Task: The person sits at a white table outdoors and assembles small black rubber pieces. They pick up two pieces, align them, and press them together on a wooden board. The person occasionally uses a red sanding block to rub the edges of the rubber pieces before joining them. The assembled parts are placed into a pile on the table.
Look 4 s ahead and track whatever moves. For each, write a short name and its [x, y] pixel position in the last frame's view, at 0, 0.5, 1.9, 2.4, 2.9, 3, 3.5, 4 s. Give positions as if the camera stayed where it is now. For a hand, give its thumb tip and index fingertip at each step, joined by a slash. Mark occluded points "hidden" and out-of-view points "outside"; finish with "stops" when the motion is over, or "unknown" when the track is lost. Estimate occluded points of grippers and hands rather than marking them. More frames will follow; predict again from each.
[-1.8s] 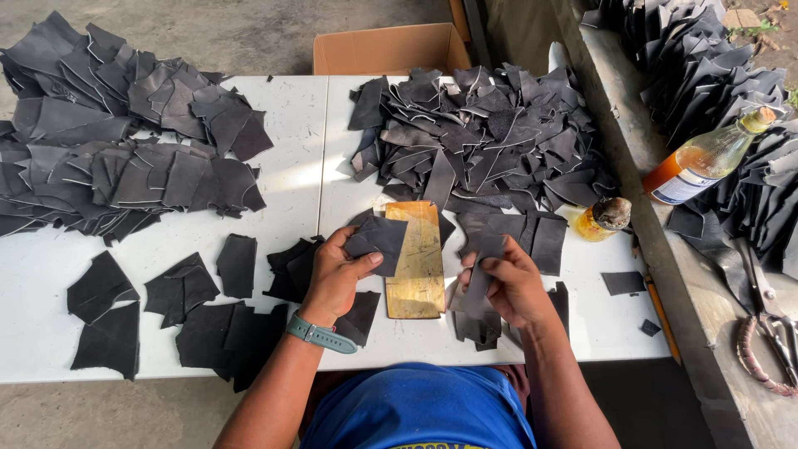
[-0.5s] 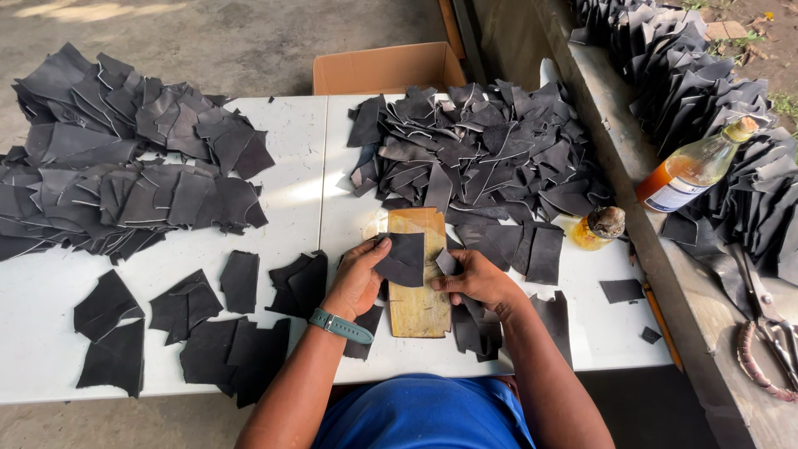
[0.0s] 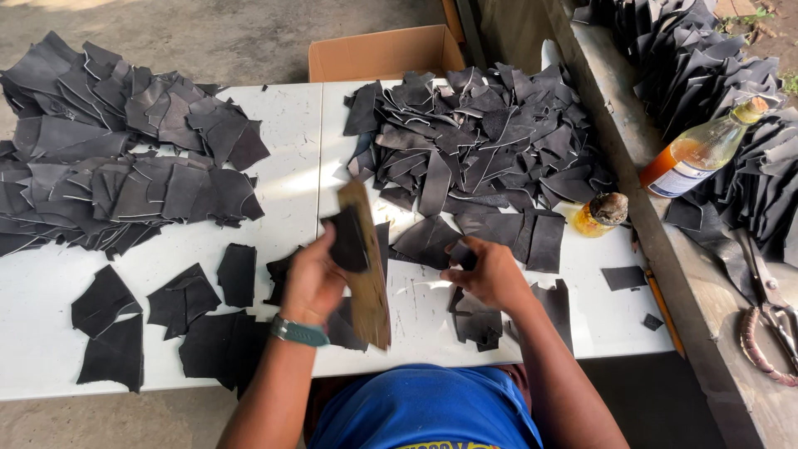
yellowish wooden board: [365, 264] [394, 292] [444, 284] [457, 267] [449, 271] [449, 271] [452, 273] [436, 258]
wide curved black rubber piece: [348, 239] [377, 266] [431, 260] [424, 274] [433, 266] [433, 266] [437, 268] [418, 255]
narrow black rubber strip: [463, 257] [456, 302] [493, 282] [503, 270] [496, 272] [496, 271] [493, 269] [482, 261]
left hand: [332, 230]/[352, 226] [358, 255]/[378, 247] [411, 253]/[404, 242] [401, 248]/[403, 249] [407, 243]/[409, 246] [407, 244]/[409, 246] [414, 266]/[414, 246] [429, 279]/[433, 251]
right hand: [447, 270]/[453, 251] [446, 311]/[451, 288] [467, 286]/[462, 267] [480, 264]/[478, 252] [473, 269]/[469, 253] [472, 269]/[468, 253] [459, 270]/[463, 259] [477, 254]/[466, 228]

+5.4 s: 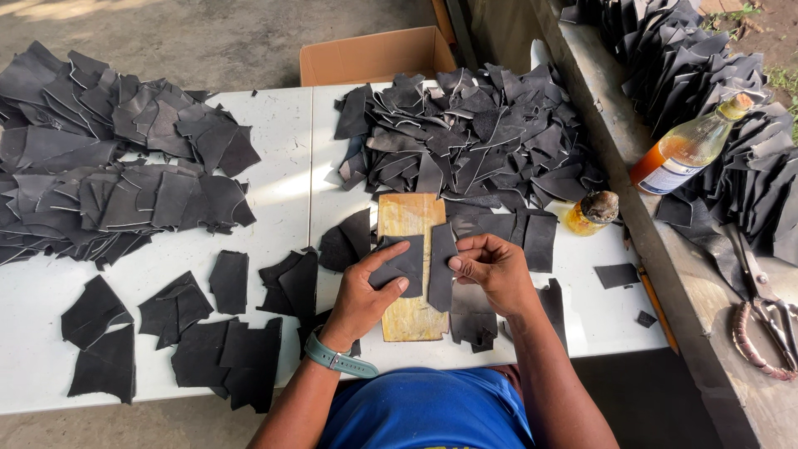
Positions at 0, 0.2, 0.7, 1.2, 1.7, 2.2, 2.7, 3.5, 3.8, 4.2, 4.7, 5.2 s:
yellowish wooden board: [413, 267] [411, 267] [413, 269] [409, 258] [411, 258] [414, 257] [437, 271] [445, 270] [446, 272] [443, 279] [447, 274] [408, 252]
wide curved black rubber piece: [398, 264] [397, 264] [399, 267] [394, 257] [397, 257] [396, 258] [418, 269] [429, 271] [430, 269] [427, 277] [429, 273] [395, 255]
narrow black rubber strip: [441, 266] [438, 266] [441, 264] [433, 250] [438, 250] [501, 238] hidden hidden hidden hidden hidden [488, 240]
left hand: [406, 283]/[409, 245] [405, 282]/[408, 245] [407, 285]/[410, 247] [404, 274]/[402, 237] [407, 277]/[406, 238] [409, 274]/[388, 217] [402, 256]/[395, 231] [405, 278]/[402, 274] [411, 281]/[402, 285] [404, 258]/[409, 258] [405, 265]/[412, 262] [404, 261]/[407, 244]
right hand: [454, 260]/[456, 247] [452, 261]/[455, 250] [452, 259]/[456, 249] [442, 299]/[448, 248] [440, 304]/[456, 243] [498, 250]/[509, 242] [437, 278]/[433, 277] [448, 275]/[443, 277] [447, 278]/[442, 276] [443, 287]/[438, 283] [447, 283]/[442, 278] [482, 251]/[478, 234]

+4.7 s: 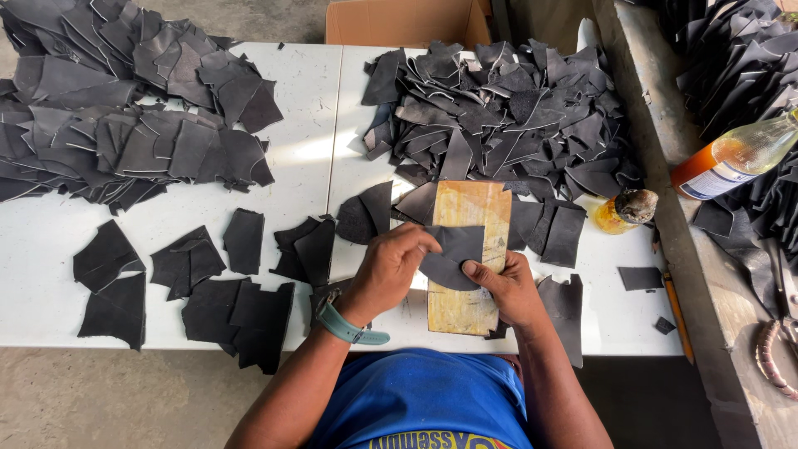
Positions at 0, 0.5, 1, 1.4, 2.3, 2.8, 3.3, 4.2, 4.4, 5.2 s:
yellowish wooden board: [469, 258] [434, 232] [437, 243] [436, 244] [439, 245] [440, 247] [439, 246] [430, 243] [417, 240] [413, 243]
wide curved black rubber piece: [453, 256] [420, 234] [424, 237] [424, 241] [425, 242] [427, 245] [425, 244] [417, 241] [403, 238] [398, 242]
narrow black rubber strip: hidden [517, 227] [478, 238] [465, 235] [466, 234] [467, 240] [474, 244] [457, 236] [443, 232] [438, 234]
left hand: [430, 246]/[437, 243] [428, 241]/[433, 224] [432, 250]/[436, 224] [433, 252]/[436, 223] [436, 253]/[439, 225] [436, 257]/[440, 231] [433, 256]/[437, 228] [427, 251]/[432, 225] [413, 248]/[415, 223] [409, 253]/[408, 233]
right hand: [468, 267]/[462, 262] [509, 238]/[506, 220] [484, 257]/[489, 240] [473, 252]/[482, 246] [471, 249]/[479, 244] [479, 239]/[483, 227] [495, 241]/[496, 226] [527, 285]/[507, 261] [510, 378]/[487, 356] [486, 365]/[474, 348]

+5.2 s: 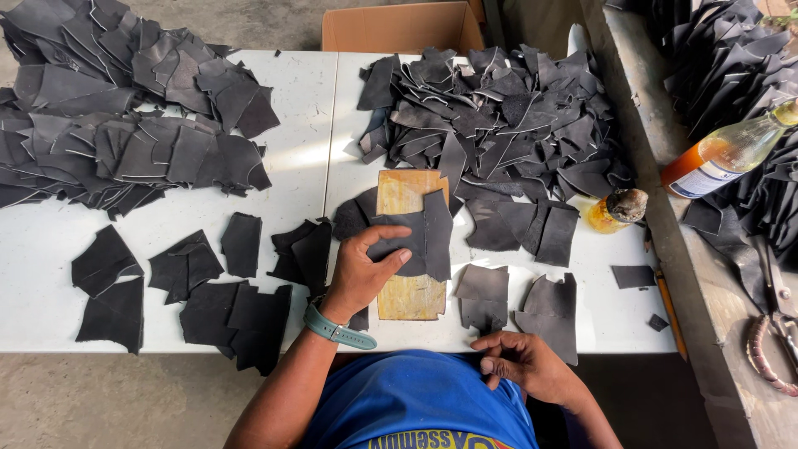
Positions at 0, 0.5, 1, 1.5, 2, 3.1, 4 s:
yellowish wooden board: [413, 244] [412, 241] [415, 244] [419, 246] [377, 256] [375, 254] [441, 262]
wide curved black rubber piece: [398, 243] [398, 240] [400, 242] [404, 245] [377, 247] [376, 245] [432, 258]
narrow black rubber strip: [438, 236] [437, 232] [439, 234] [444, 237] [394, 277] [393, 274] [467, 254]
left hand: [409, 255]/[408, 235] [409, 251]/[404, 227] [412, 254]/[408, 229] [415, 256]/[410, 236] [371, 259]/[387, 253] [371, 257]/[388, 248] [433, 261]/[420, 212]
right hand: [485, 365]/[473, 349] [484, 362]/[472, 346] [486, 365]/[475, 349] [491, 364]/[480, 350] [485, 355]/[476, 344] [484, 356]/[473, 344] [463, 286]/[471, 281]

